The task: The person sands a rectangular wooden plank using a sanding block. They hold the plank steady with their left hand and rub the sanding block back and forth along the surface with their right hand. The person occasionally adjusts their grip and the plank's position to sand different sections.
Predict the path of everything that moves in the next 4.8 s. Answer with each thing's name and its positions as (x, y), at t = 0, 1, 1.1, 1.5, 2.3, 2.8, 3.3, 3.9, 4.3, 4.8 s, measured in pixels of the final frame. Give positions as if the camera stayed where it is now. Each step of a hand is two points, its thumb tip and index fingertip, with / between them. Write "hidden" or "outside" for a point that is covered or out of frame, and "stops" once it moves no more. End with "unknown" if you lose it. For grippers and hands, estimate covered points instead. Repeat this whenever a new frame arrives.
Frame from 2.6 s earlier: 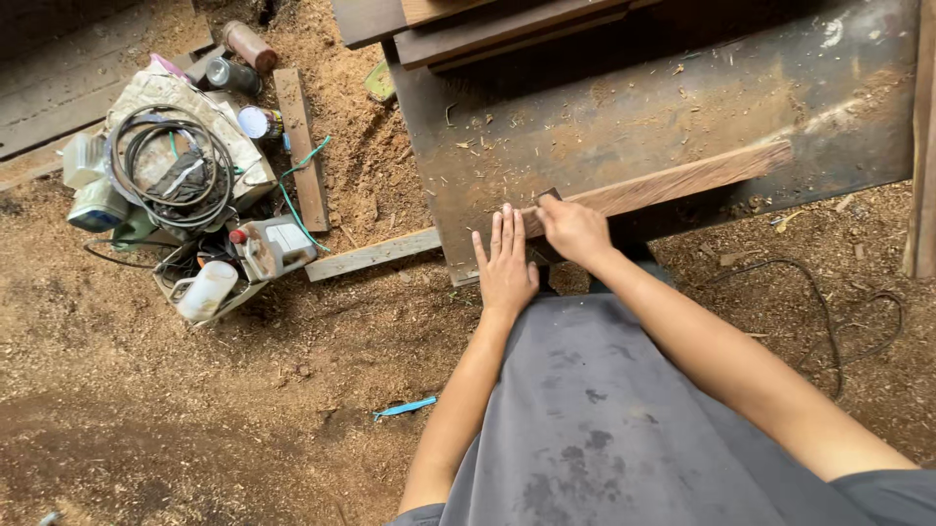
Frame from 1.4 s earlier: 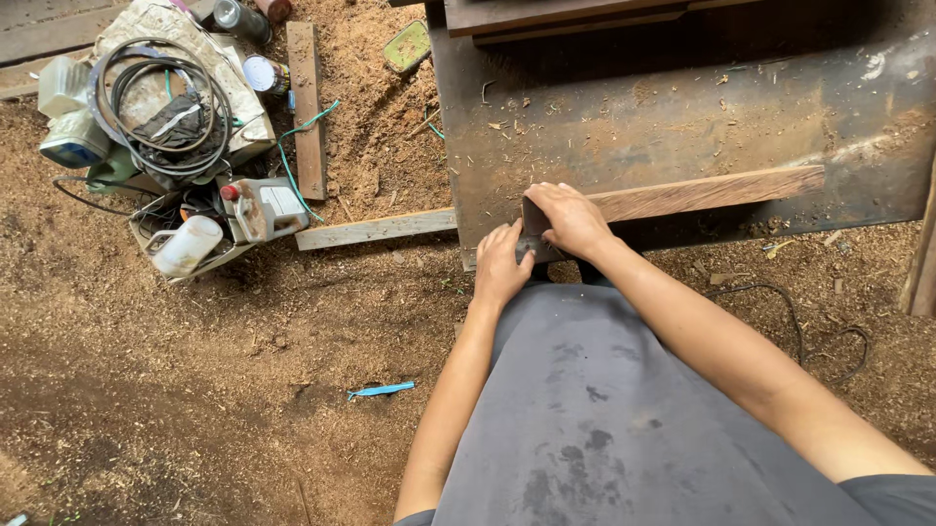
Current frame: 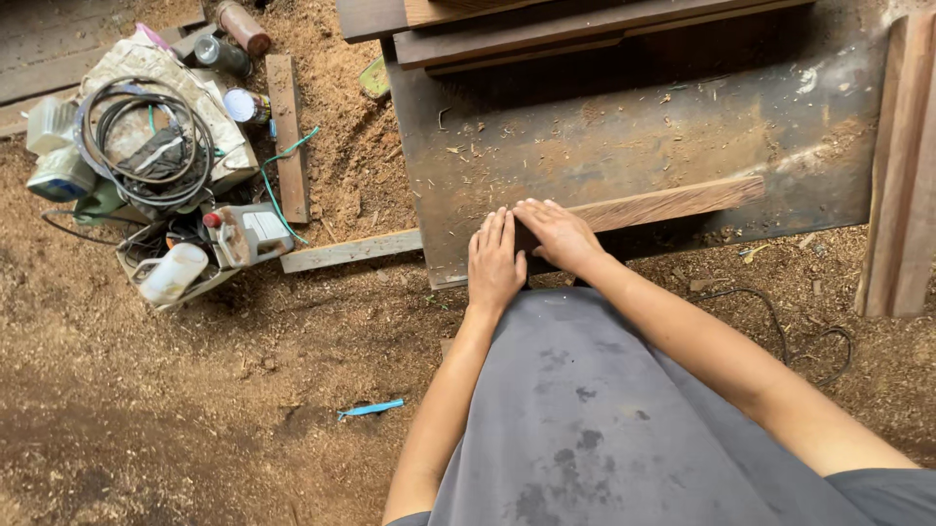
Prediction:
reddish-brown wooden plank: (620, 212) (624, 195) (620, 194) (622, 197) (624, 193) (629, 190) (622, 195) (630, 190) (611, 205) (617, 211)
dark sanding block: (528, 232) (619, 197) (646, 191) (673, 188) (704, 176) (705, 176) (729, 173) (703, 176) (692, 183) (640, 201)
left hand: (520, 253)/(507, 212) (615, 233)/(599, 177) (616, 232)/(601, 174) (640, 220)/(631, 169) (658, 206)/(658, 170) (656, 229)/(658, 171) (656, 228)/(661, 171) (663, 230)/(670, 173) (619, 249)/(606, 196) (576, 260)/(563, 210)
right hand: (539, 253)/(520, 209) (622, 215)/(606, 173) (654, 213)/(638, 169) (681, 207)/(664, 164) (707, 197)/(701, 154) (709, 194)/(703, 154) (735, 190)/(727, 150) (710, 197)/(702, 152) (697, 209)/(689, 161) (644, 228)/(636, 180)

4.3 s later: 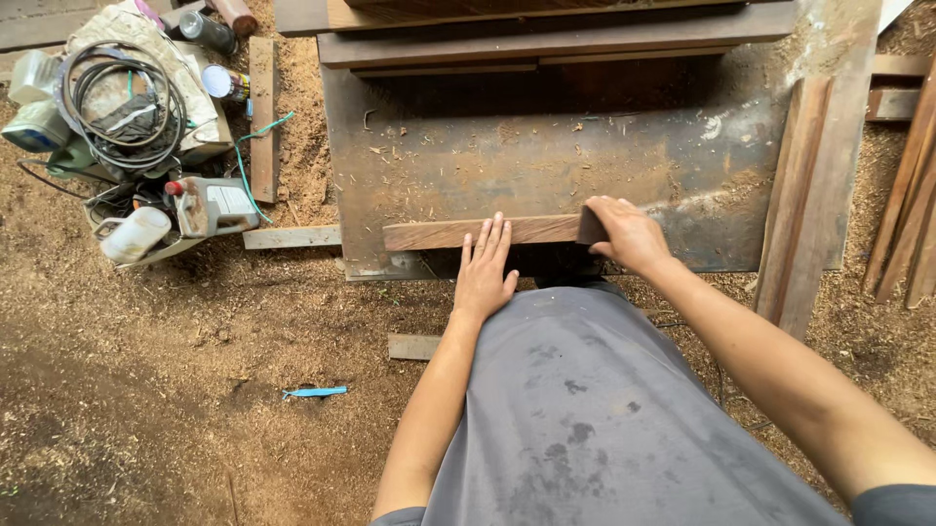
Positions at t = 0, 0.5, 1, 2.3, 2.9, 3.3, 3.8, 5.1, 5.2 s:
reddish-brown wooden plank: (512, 231) (516, 238) (517, 235) (561, 246) (592, 252) (596, 250) (592, 259) (580, 261) (581, 261)
dark sanding block: (591, 225) (543, 232) (508, 232) (537, 248) (564, 253) (585, 256) (593, 257) (555, 262) (530, 263)
left hand: (515, 274)/(505, 222) (474, 277)/(465, 227) (443, 273)/(441, 225) (497, 260)/(516, 230) (520, 272)/(541, 239) (527, 269)/(546, 235) (555, 299)/(568, 249) (513, 304)/(520, 262) (505, 306)/(513, 262)
right hand: (593, 250)/(590, 203) (545, 259)/(542, 212) (510, 255)/(507, 208) (544, 266)/(535, 229) (569, 272)/(562, 232) (589, 279)/(583, 232) (602, 278)/(598, 234) (561, 280)/(550, 236) (543, 280)/(529, 237)

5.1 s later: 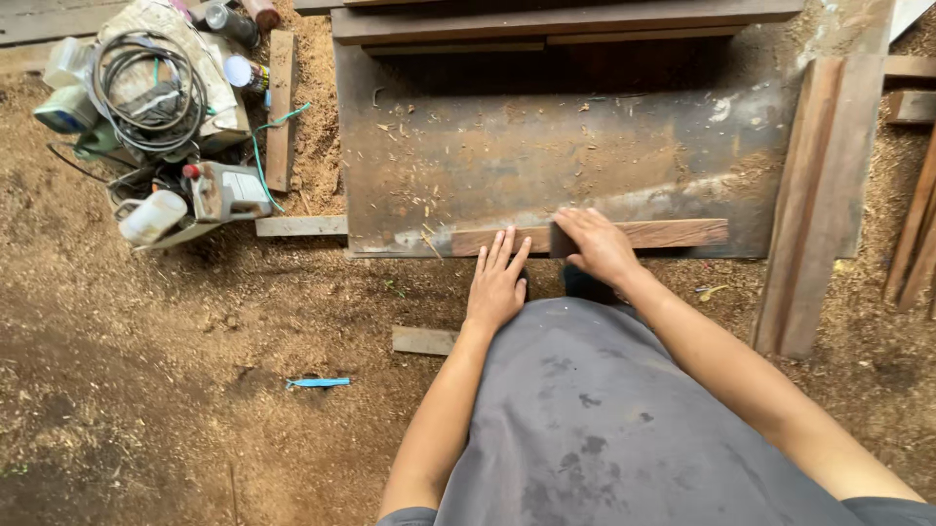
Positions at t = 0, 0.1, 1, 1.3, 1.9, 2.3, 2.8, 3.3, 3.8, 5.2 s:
reddish-brown wooden plank: (588, 237) (589, 237) (560, 236) (566, 240) (566, 245) (564, 246) (569, 242) (568, 244) (582, 247) (598, 237)
dark sanding block: (563, 240) (538, 241) (476, 246) (489, 245) (477, 246) (504, 247) (495, 245) (482, 248) (507, 249) (600, 239)
left hand: (520, 281)/(528, 237) (512, 283)/(520, 238) (461, 273)/(454, 236) (450, 277)/(455, 243) (457, 276)/(459, 247) (457, 279)/(460, 249) (455, 272)/(453, 244) (452, 276)/(444, 242) (488, 277)/(483, 229) (579, 280)/(591, 225)
right hand: (569, 259)/(557, 212) (551, 259)/(536, 214) (489, 262)/(471, 220) (496, 265)/(486, 219) (483, 268)/(477, 224) (504, 267)/(501, 224) (499, 267)/(490, 224) (487, 270)/(483, 226) (518, 267)/(512, 223) (608, 261)/(604, 215)

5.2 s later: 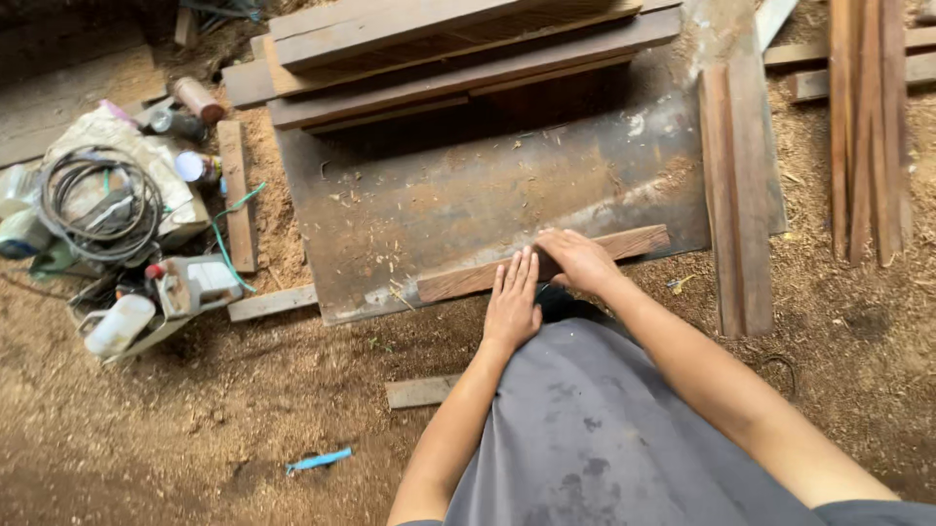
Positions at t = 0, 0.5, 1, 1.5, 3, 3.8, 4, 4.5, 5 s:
dark sanding block: (547, 263) (571, 254) (622, 241) (641, 230) (530, 259) (516, 267) (497, 269) (515, 266) (453, 273)
left hand: (535, 307)/(532, 254) (554, 290)/(540, 241) (592, 280)/(592, 242) (591, 293)/(585, 245) (486, 327)/(473, 277) (468, 319)/(445, 274) (472, 318)/(444, 273) (452, 316)/(434, 281) (433, 301)/(423, 276)
right hand: (559, 282)/(545, 240) (581, 272)/(562, 231) (631, 259)/(615, 216) (652, 247)/(631, 207) (538, 278)/(520, 234) (524, 285)/(508, 244) (508, 288)/(489, 246) (525, 287)/(507, 242) (466, 290)/(444, 251)

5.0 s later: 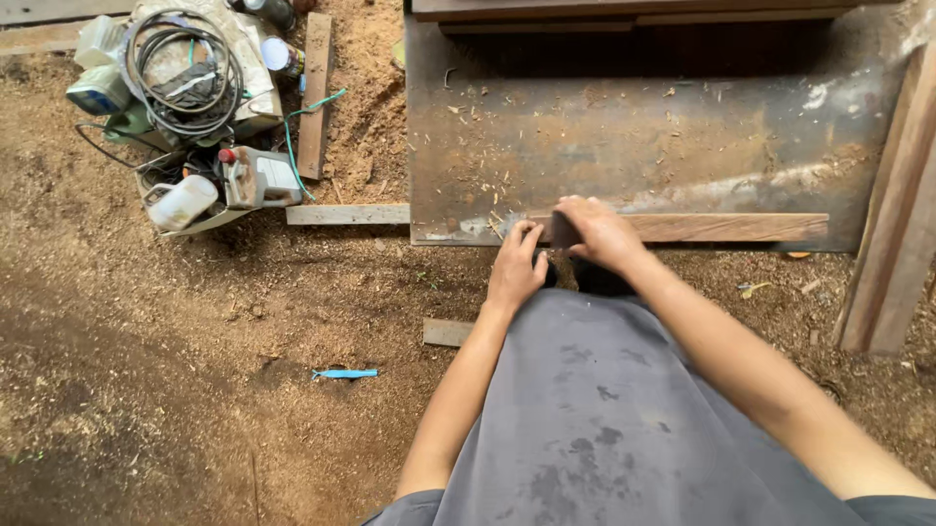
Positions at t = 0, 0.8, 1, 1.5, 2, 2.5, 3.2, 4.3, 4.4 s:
reddish-brown wooden plank: (673, 228) (665, 226) (662, 222) (656, 223) (659, 222) (675, 239) (676, 227) (657, 211) (658, 210)
dark sanding block: (565, 229) (541, 230) (555, 223) (525, 223) (523, 222) (572, 239) (648, 230) (752, 206) (723, 202)
left hand: (545, 254)/(540, 226) (536, 255)/(543, 229) (545, 261)/(558, 229) (531, 283)/(533, 230) (529, 281)/(530, 227) (558, 255)/(562, 216) (614, 273)/(635, 224) (667, 218)/(672, 179) (670, 212)/(672, 177)
right hand: (574, 250)/(562, 204) (547, 252)/(537, 207) (569, 242)/(551, 204) (543, 240)/(520, 204) (544, 242)/(520, 206) (579, 258)/(573, 212) (653, 252)/(649, 205) (739, 232)/(754, 178) (716, 230)/(724, 174)

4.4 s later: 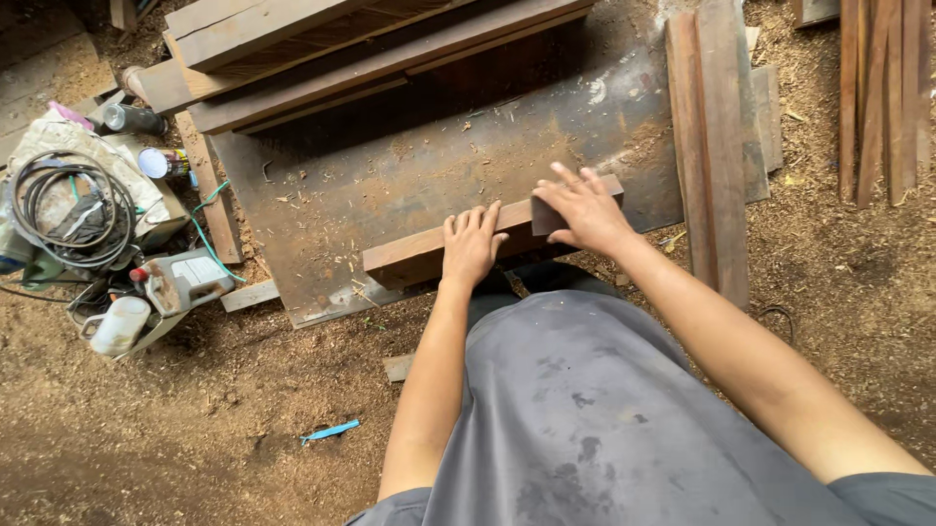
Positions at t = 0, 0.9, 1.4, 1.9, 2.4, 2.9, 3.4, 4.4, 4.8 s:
reddish-brown wooden plank: (493, 237) (492, 244) (498, 253) (498, 254) (501, 247) (489, 253) (517, 248) (470, 268) (457, 266)
dark sanding block: (547, 215) (563, 220) (552, 237) (569, 235) (560, 229) (535, 235) (508, 252) (391, 289) (376, 291)
left hand: (505, 235)/(496, 201) (528, 250)/(518, 207) (545, 264)/(533, 218) (564, 253)/(551, 210) (554, 253)/(537, 208) (527, 259)/(512, 219) (501, 273)/(487, 236) (386, 305)/(368, 270) (377, 308)/(356, 273)
right hand: (551, 241)/(538, 189) (572, 244)/(554, 200) (568, 255)/(536, 210) (567, 257)/(558, 206) (574, 249)/(560, 203) (547, 251)/(529, 210) (523, 269)/(503, 229) (401, 303)/(382, 269) (389, 305)/(367, 271)

